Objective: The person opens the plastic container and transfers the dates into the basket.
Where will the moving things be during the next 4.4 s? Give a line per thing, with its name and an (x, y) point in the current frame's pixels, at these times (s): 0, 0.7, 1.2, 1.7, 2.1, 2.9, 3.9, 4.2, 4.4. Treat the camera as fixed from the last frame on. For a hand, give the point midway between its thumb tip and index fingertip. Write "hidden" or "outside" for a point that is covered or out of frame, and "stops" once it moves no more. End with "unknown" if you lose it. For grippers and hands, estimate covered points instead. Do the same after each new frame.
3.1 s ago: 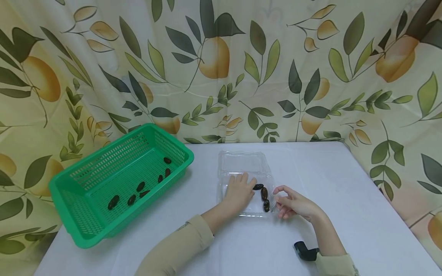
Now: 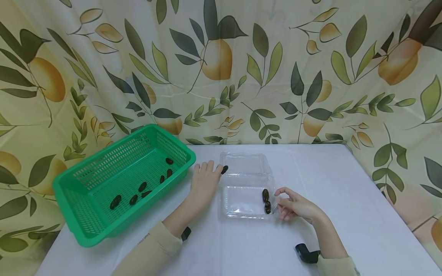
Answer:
dark brown date: (224, 169) (174, 152) (161, 157) (160, 163) (160, 166) hidden (152, 183) stops
left hand: (228, 173) (180, 155) (167, 159) (165, 164) (162, 165) (176, 157) (252, 177) (265, 187) (270, 190)

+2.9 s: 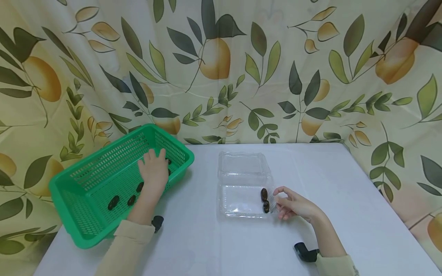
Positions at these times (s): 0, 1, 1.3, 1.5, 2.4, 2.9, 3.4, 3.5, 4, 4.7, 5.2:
dark brown date: (264, 195) (264, 195) (264, 195) (264, 195) (264, 197) (261, 198) (261, 196) (261, 195) (248, 186) (201, 177) (158, 172)
left hand: (174, 157) (251, 177) (264, 186) (268, 190) (271, 194) (267, 197) (267, 195) (266, 194) (253, 186) (205, 177) (163, 175)

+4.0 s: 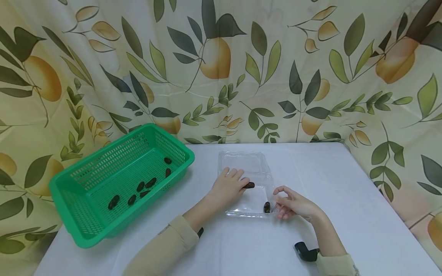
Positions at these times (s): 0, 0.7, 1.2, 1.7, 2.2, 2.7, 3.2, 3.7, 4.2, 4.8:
dark brown date: (249, 186) (202, 177) (159, 172) (132, 178) (119, 179) (116, 190) (114, 190) (112, 190) stops
left hand: (253, 186) (205, 176) (163, 174) (137, 181) (125, 182) (126, 185) (128, 181) (142, 175) (176, 176) (222, 182)

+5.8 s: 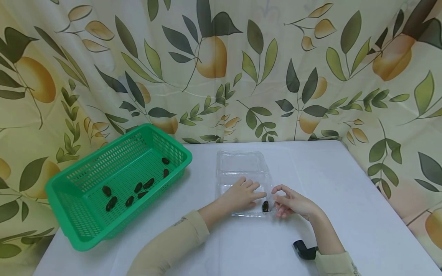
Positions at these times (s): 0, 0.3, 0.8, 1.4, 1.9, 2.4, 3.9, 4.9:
dark brown date: (265, 206) (265, 206) (264, 207) (262, 208) (260, 199) (246, 183) (156, 163) (123, 177)
left hand: (269, 199) (270, 204) (271, 206) (268, 206) (264, 198) (250, 182) (160, 167) (128, 180)

